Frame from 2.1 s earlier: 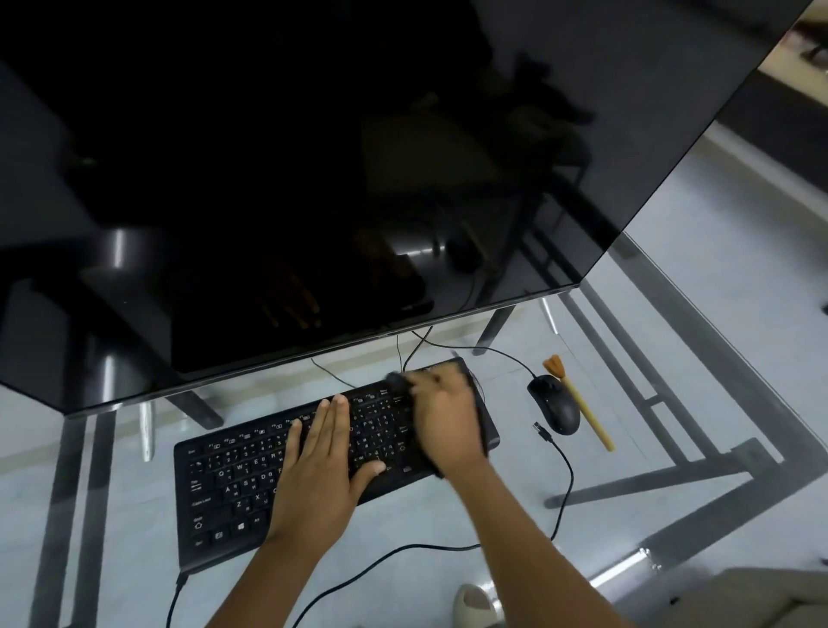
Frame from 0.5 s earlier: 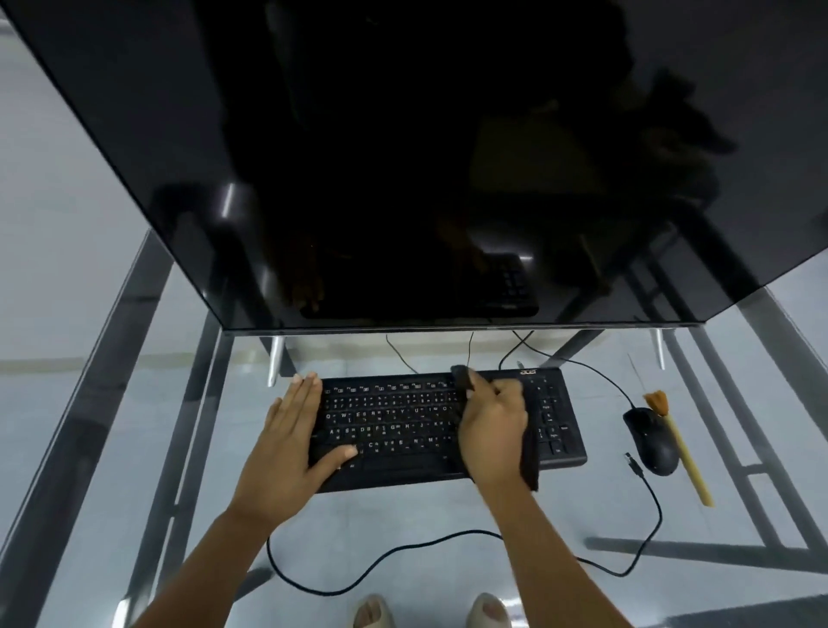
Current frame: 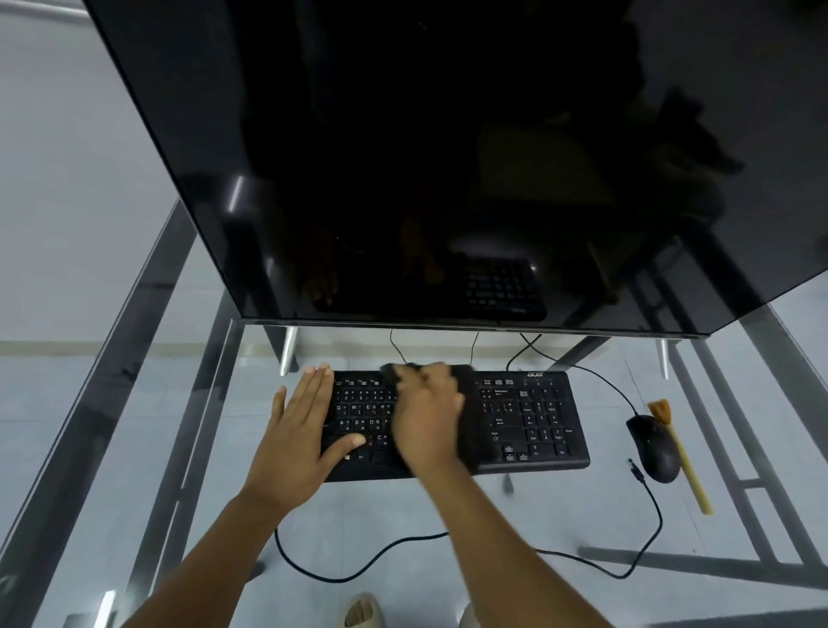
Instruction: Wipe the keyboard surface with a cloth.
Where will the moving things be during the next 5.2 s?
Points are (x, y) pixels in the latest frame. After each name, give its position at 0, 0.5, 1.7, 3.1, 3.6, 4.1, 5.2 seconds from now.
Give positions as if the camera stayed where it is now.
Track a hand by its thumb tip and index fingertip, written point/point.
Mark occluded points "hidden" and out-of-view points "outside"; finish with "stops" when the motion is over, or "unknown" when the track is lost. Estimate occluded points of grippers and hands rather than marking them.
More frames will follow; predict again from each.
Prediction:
black cleaning cloth: (463, 417) (499, 449) (474, 429) (432, 412) (406, 417) (487, 424) (587, 448)
left hand: (359, 431)/(331, 369) (345, 420)/(329, 371) (333, 417)/(310, 370) (331, 483)/(303, 368) (330, 482)/(302, 366) (351, 475)/(325, 364) (470, 445)/(447, 389)
right hand: (405, 387)/(392, 370) (450, 463)/(422, 435) (423, 407)/(417, 383) (401, 401)/(397, 371) (353, 401)/(345, 366) (436, 393)/(432, 371) (529, 404)/(540, 410)

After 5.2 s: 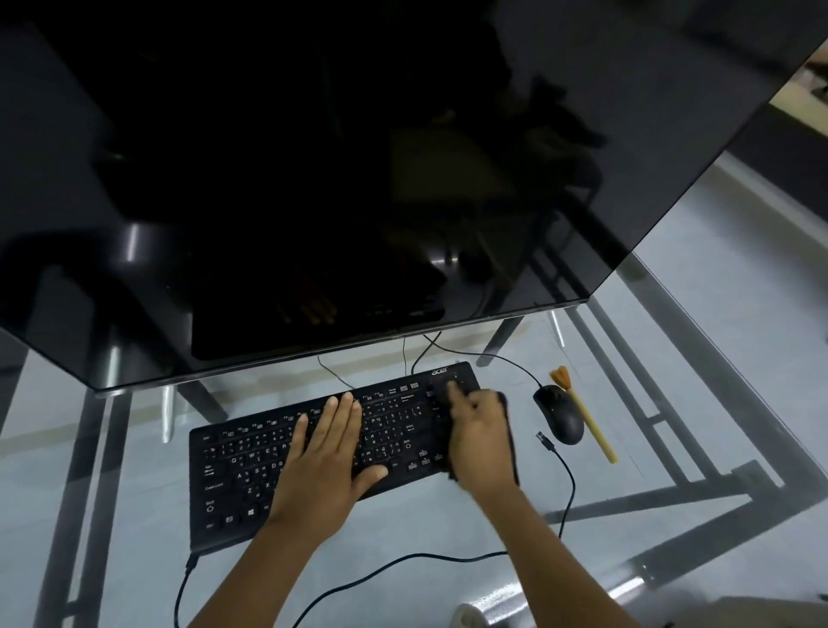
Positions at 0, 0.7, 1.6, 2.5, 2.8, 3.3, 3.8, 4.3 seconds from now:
black cleaning cloth: (492, 434) (384, 456) (330, 457) (261, 499) (260, 502) (290, 483) (310, 487) (293, 441)
left hand: (381, 462)/(351, 410) (299, 481)/(263, 414) (266, 516)/(214, 420) (247, 532)/(196, 422) (246, 538)/(193, 424) (247, 539)/(195, 424) (248, 537)/(195, 425) (250, 538)/(185, 422)
right hand: (431, 405)/(445, 408) (323, 458)/(315, 446) (237, 483)/(272, 474) (212, 507)/(209, 497) (229, 524)/(190, 522) (254, 515)/(213, 512) (297, 494)/(256, 468) (217, 439)/(225, 438)

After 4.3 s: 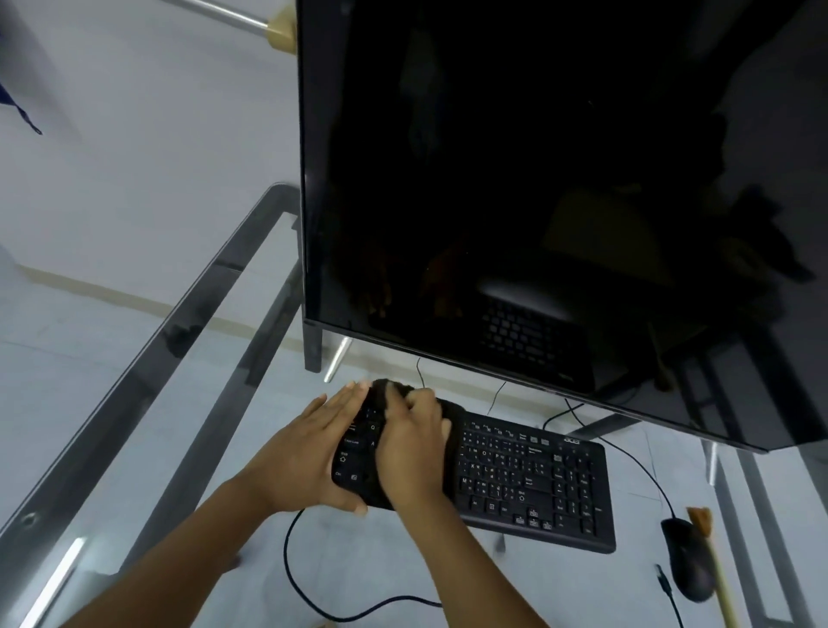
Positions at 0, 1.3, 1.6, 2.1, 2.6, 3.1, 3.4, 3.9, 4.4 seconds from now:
black cleaning cloth: (433, 440) (485, 471) (519, 481) (582, 504) (582, 507) (559, 517) (560, 515) outside outside
left hand: (379, 507)/(365, 378) (422, 450)/(421, 404) (449, 464)/(448, 419) (451, 468)/(448, 421) (453, 469)/(451, 422) (450, 468)/(447, 422) (523, 484)/(511, 426) outside (807, 613)/(803, 564)
right hand: (377, 404)/(379, 406) (418, 443)/(433, 460) (516, 437)/(521, 452) (555, 467)/(557, 431) (561, 473)/(551, 439) (609, 483)/(630, 469) (588, 505)/(590, 498) outside outside

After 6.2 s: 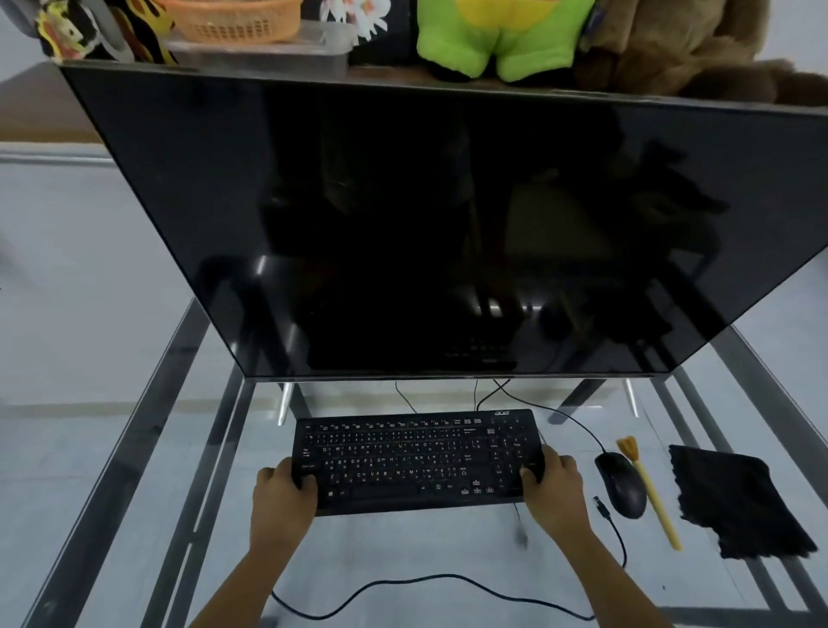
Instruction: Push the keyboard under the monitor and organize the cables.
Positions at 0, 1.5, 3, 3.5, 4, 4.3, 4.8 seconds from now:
black keyboard: (418, 460) (410, 409) (426, 413) stops
black computer mouse: (621, 483) (606, 462) (603, 393) (601, 407) stops
black USB cable: (446, 576) (446, 576) (446, 576) (446, 576) (389, 562) (450, 532) (510, 355)
left hand: (302, 476)/(304, 474) (443, 441)/(430, 408) (500, 428)/(485, 400) (340, 474)/(330, 456) (303, 474)/(295, 485) (328, 411)/(325, 413) (490, 367)/(462, 434)
right hand: (526, 474)/(539, 454) (579, 446)/(598, 424) (603, 401)/(612, 388) (428, 442)/(427, 423) (326, 485)/(326, 470) (337, 459)/(333, 471) (521, 334)/(508, 351)

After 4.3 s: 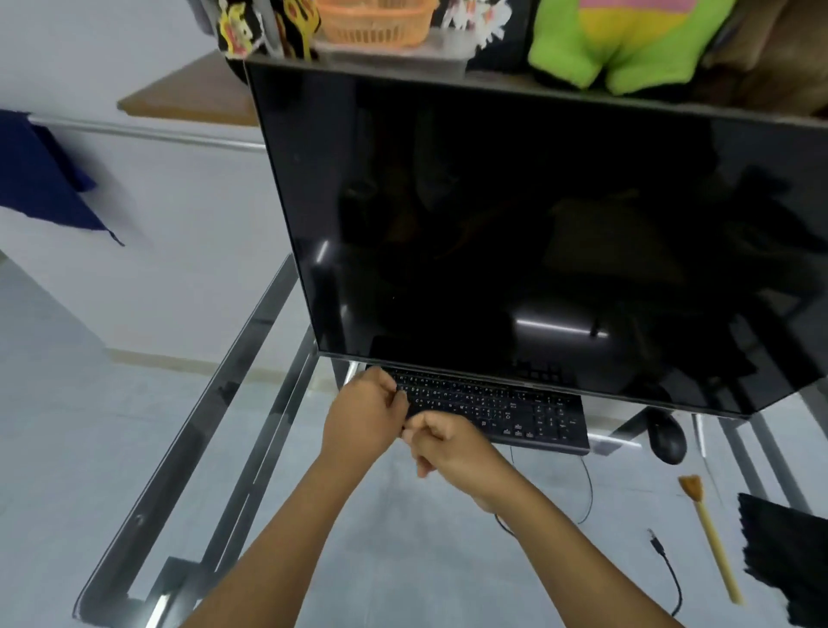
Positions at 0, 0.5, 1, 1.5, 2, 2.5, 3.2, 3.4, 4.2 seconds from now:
black USB cable: (502, 524) (632, 363) (654, 358) outside (738, 306) (576, 268) (638, 303) (618, 316) (616, 289)
left hand: (399, 388)/(396, 389) (595, 359)/(563, 415) (586, 216)/(616, 229) (824, 99)/outside (682, 264)/(638, 386) (523, 159)/(565, 198) (637, 230)/(631, 323) (639, 245)/(612, 317) (616, 231)/(608, 278)
right hand: (405, 433)/(400, 443) (626, 334)/(608, 349) (618, 357)/(592, 367) (702, 201)/(672, 244) (685, 206)/(673, 229) (563, 326)/(535, 324) (628, 272)/(582, 269) (609, 299)/(586, 262) (622, 260)/(607, 230)

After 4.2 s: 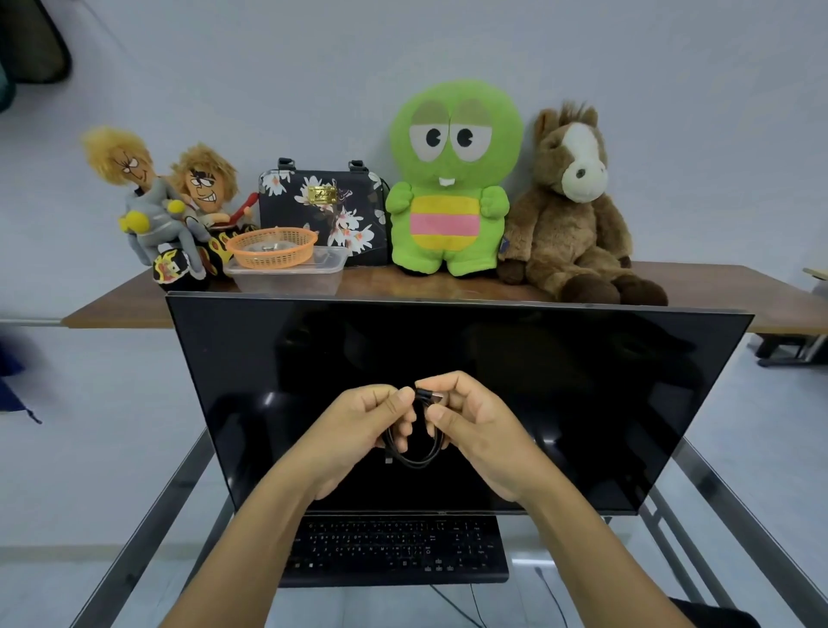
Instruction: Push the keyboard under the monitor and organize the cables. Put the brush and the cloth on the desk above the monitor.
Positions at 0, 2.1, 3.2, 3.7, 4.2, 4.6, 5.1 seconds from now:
black cleaning cloth: (718, 615) (718, 615) (718, 615) outside outside outside (784, 277)
black USB cable: (414, 434) (533, 549) (513, 530) (513, 530) (513, 530) hidden hidden
yellow-handled brush: (621, 622) (621, 622) (621, 622) outside (746, 575) outside (731, 293)
left hand: (413, 392)/(416, 424) (488, 573)/(481, 559) (539, 582)/(534, 577) (639, 624)/(616, 619) (721, 552)/(713, 564) outside (685, 278)/(688, 297)
right hand: (429, 409)/(415, 389) (546, 565)/(546, 564) (659, 584)/(657, 579) outside (812, 548)/(805, 542) outside (764, 241)/(755, 254)

